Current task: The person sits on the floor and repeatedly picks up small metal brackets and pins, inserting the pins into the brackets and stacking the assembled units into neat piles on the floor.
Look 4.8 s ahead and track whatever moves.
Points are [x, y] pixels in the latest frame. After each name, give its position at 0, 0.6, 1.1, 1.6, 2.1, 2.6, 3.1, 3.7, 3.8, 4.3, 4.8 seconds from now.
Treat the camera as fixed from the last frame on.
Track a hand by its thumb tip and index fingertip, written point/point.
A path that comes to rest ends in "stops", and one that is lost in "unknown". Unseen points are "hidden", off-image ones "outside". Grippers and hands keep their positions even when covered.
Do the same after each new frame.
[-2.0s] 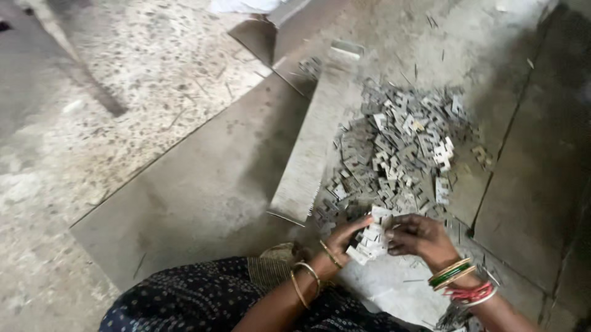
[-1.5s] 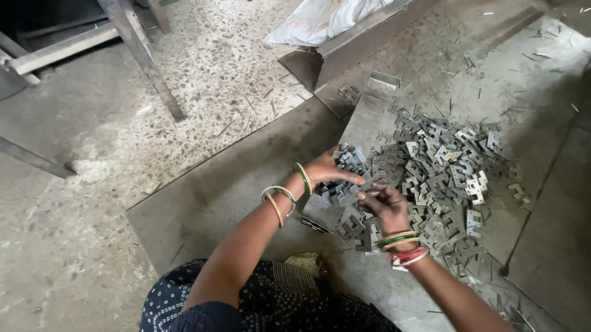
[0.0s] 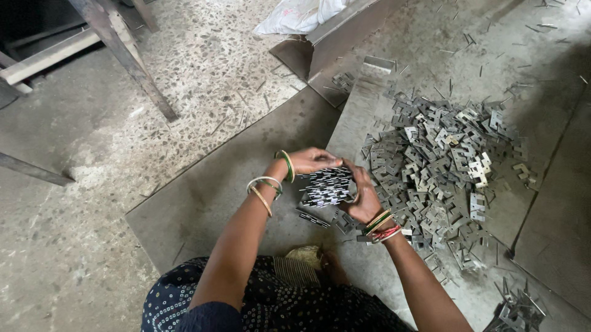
left hand: [338, 164]/[334, 161] [295, 143]/[317, 143] [307, 148]/[322, 139] [316, 151]/[328, 145] [317, 157]/[332, 150] [315, 157]/[335, 148] [313, 155]/[334, 147] [311, 154]/[328, 148] [315, 157]/[329, 149] [320, 158]/[329, 148] [332, 168]/[334, 154]
right hand: [335, 203]/[346, 157] [336, 196]/[347, 153] [322, 209]/[346, 155] [325, 210]/[353, 166] [321, 213]/[363, 166] [321, 217]/[366, 171] [316, 216]/[365, 171] [322, 214]/[355, 173] [315, 212]/[354, 172] [311, 211]/[348, 174] [315, 209]/[341, 165]

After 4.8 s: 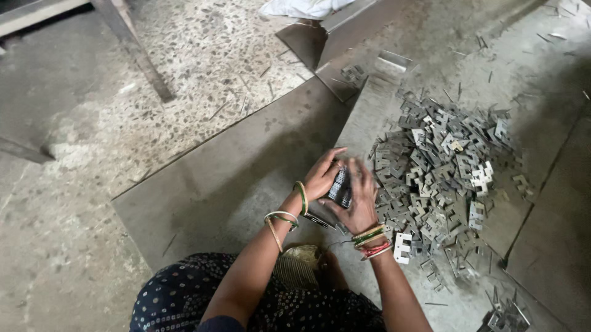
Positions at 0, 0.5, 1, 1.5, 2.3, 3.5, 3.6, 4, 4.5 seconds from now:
thick stack of E-shaped metal plates: [341, 186] [346, 158] [367, 103] [380, 66] stops
left hand: [341, 163]/[345, 148] [357, 177]/[347, 150] [360, 208]/[360, 169] [354, 223]/[351, 179] [307, 147]/[300, 130] [303, 184]/[307, 170] [301, 182]/[306, 167] [303, 178]/[301, 171] [312, 159]/[312, 142]
right hand: [322, 205]/[354, 161] [347, 177]/[358, 138] [355, 125]/[379, 87] [367, 83]/[391, 46] [338, 243]/[338, 212] [276, 319]/[273, 288] [277, 322]/[275, 291] [430, 281]/[438, 262] [468, 252]/[474, 249]

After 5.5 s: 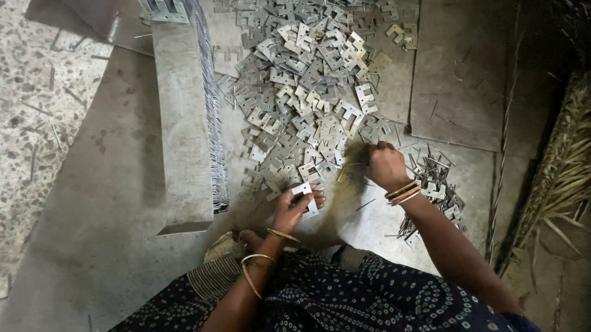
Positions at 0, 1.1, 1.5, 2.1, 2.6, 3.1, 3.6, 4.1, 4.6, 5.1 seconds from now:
grey E-shaped metal plate: hidden hidden [371, 129] [374, 153] hidden hidden hidden hidden hidden hidden
left hand: [311, 195]/[314, 186] [304, 182]/[315, 171] [307, 189]/[312, 180] [309, 192]/[310, 178] [314, 197]/[311, 179] [315, 197]/[310, 179] [315, 199]/[309, 180] [314, 197]/[308, 176] [311, 196]/[304, 175] [307, 204]/[302, 185]
right hand: [367, 164]/[373, 151] [354, 184]/[359, 182] [387, 140]/[370, 125] [391, 150]/[385, 147] [380, 157]/[374, 148] [367, 161]/[367, 151] [372, 150]/[376, 139] [385, 183]/[379, 168] [393, 198]/[394, 197] [368, 121]/[375, 113]

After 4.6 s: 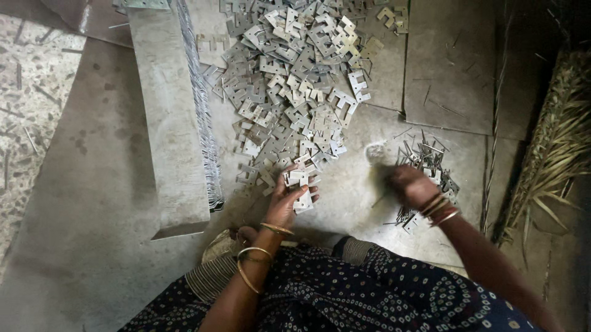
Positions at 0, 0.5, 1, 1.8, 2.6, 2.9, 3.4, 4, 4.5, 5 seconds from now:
small bunch of E-shaped metal plates: [300, 191] [296, 199] [289, 189] [289, 187] [293, 187] [290, 190] [291, 187] [288, 189] stops
shiny E-shaped metal plate: [359, 86] [359, 82] [339, 113] hidden hidden hidden hidden hidden hidden hidden
left hand: [305, 188]/[297, 166] [301, 196]/[295, 176] [292, 184]/[282, 166] [285, 177]/[278, 167] [269, 169]/[282, 159] [273, 172]/[284, 163] [289, 178]/[278, 163] [296, 183]/[279, 162] [290, 182]/[276, 163] [284, 177]/[273, 165]
right hand: [390, 184]/[391, 184] [363, 104]/[370, 95] [349, 122]/[346, 118] [333, 141]/[335, 137] [323, 157]/[326, 151] [327, 134]/[332, 121] [343, 154]/[340, 147] [344, 163]/[341, 156] [335, 145]/[325, 131] [338, 134]/[332, 124]

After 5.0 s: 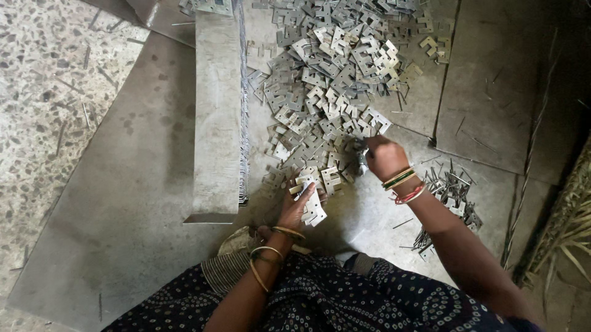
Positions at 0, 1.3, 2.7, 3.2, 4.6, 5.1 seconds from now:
left hand: [311, 187]/[302, 173] [302, 181]/[313, 180] [294, 174]/[315, 178] [295, 176]/[312, 183] [310, 187]/[314, 183] [282, 175]/[312, 184]
right hand: [369, 153]/[365, 142] [351, 150]/[350, 138] [347, 196]/[353, 187] [347, 178]/[355, 173] [348, 177]/[344, 170] [326, 212]/[335, 190]

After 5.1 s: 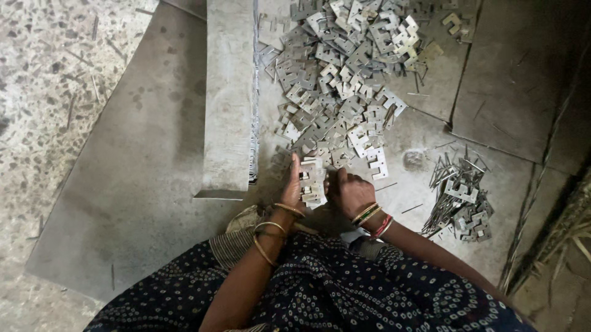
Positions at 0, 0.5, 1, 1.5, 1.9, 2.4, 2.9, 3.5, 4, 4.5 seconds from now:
left hand: [293, 154]/[322, 164] [297, 158]/[314, 153] [308, 160]/[314, 156] [310, 162]/[320, 157] [317, 162]/[319, 156] [314, 162]/[322, 156] [307, 162]/[317, 159] [292, 163]/[318, 168] [292, 162]/[318, 167] [308, 163]/[319, 165]
right hand: [335, 193]/[345, 172] [341, 191]/[362, 172] [359, 188]/[368, 169] [356, 192]/[372, 173] [348, 191]/[354, 184] [368, 169]/[374, 162] [354, 151]/[362, 138] [365, 120]/[382, 119] [375, 131]/[394, 125] [352, 155]/[350, 141]

